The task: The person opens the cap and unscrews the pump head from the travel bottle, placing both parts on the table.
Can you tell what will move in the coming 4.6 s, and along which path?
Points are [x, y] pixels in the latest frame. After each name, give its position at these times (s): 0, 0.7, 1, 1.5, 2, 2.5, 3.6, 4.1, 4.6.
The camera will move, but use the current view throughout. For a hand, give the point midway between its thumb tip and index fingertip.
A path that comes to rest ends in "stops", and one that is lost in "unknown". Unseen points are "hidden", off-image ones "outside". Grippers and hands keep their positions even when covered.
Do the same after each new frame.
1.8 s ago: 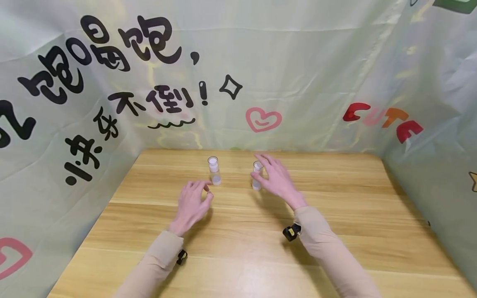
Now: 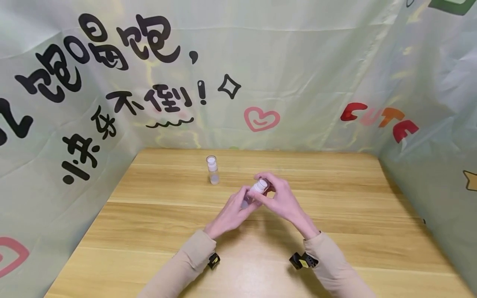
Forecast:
clear plastic cap: [261, 185] [265, 192] [273, 188] [279, 184] [293, 186] [306, 188] [311, 193] [311, 193] hidden
white pump head: [259, 188] [262, 195] [258, 198] [256, 194] [254, 191] stops
right hand: [256, 188] [261, 196] [268, 192] [274, 184] [288, 186] [306, 186] [313, 193] [312, 193] [298, 188]

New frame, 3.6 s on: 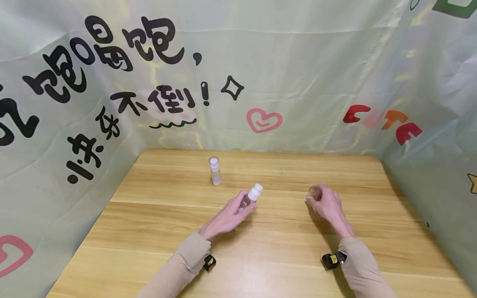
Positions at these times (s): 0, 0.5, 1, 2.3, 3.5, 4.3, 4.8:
white pump head: [255, 192] [255, 192] [254, 194] [261, 205] stops
left hand: [259, 203] [259, 203] [258, 206] [258, 217] stops
right hand: [315, 194] [315, 195] [300, 189] [258, 209] stops

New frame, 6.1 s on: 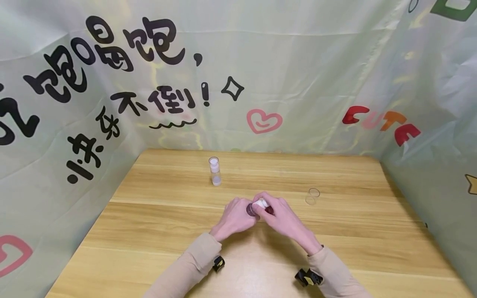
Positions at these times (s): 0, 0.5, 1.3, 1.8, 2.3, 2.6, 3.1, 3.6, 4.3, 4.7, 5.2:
clear travel bottle body: [250, 210] [250, 209] [248, 208] [248, 208] [249, 208] [249, 208] [249, 207] [251, 198] [256, 190] stops
white pump head: [261, 204] [264, 203] [289, 191] [290, 192] [289, 195] stops
left hand: [258, 218] [257, 218] [256, 218] [256, 218] [255, 218] [255, 218] [258, 216] [263, 203] [267, 191] stops
right hand: [257, 208] [264, 206] [294, 191] [297, 194] [295, 197] [295, 198] [294, 195] [291, 192] [292, 192] unknown

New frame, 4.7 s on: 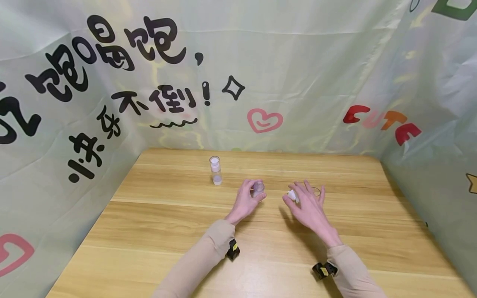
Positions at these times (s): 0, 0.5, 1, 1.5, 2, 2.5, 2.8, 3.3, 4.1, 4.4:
clear travel bottle body: [217, 178] [217, 178] [217, 178] [217, 178] [217, 178] [217, 178] [217, 178] [218, 177] [224, 182] [235, 189]
clear plastic cap: [215, 162] [215, 162] [215, 162] [215, 162] [215, 162] [215, 162] [215, 162] [217, 163] [229, 168] [240, 172]
white pump head: [215, 165] [215, 165] [215, 165] [215, 165] [215, 165] [215, 165] [215, 165] [218, 166] [228, 170] [240, 175]
left hand: [268, 189] [268, 187] [267, 187] [257, 188] [232, 179] [220, 176] [224, 171] [225, 172] [236, 177] [246, 182]

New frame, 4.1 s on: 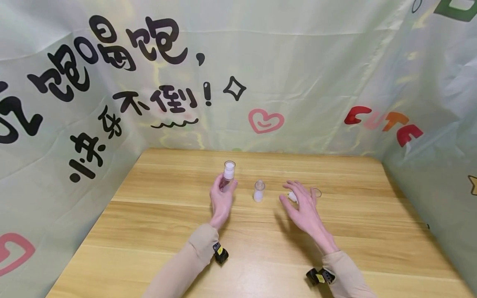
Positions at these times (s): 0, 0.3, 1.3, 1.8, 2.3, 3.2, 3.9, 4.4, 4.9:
clear travel bottle body: [225, 183] [236, 190] [254, 207] [255, 209] [256, 211] [255, 211] [252, 209] stops
clear plastic cap: [230, 168] [241, 172] [267, 198] [267, 203] [269, 205] [271, 206] [283, 201] [301, 199] [316, 201]
white pump head: [229, 171] [241, 176] [264, 201] [264, 205] [265, 207] [265, 208] [263, 205] [263, 201] [261, 201]
left hand: [237, 178] [247, 182] [268, 207] [266, 215] [269, 217] [268, 219] [266, 217] [266, 214] [266, 212]
right hand: [286, 192] [285, 189] [268, 196] [265, 207] [267, 208] [269, 209] [285, 201] [303, 199] [315, 204]

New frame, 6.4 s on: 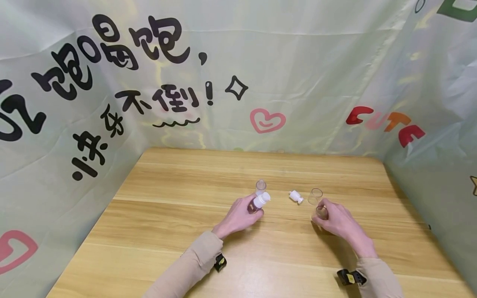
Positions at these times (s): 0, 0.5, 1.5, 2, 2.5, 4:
white pump head: [262, 199] [263, 200] [269, 205] stops
left hand: [267, 210] [267, 211] [274, 217] [273, 217] [272, 216] [267, 223]
right hand: [321, 216] [309, 202] [268, 209] [268, 211] [266, 211] [264, 211]

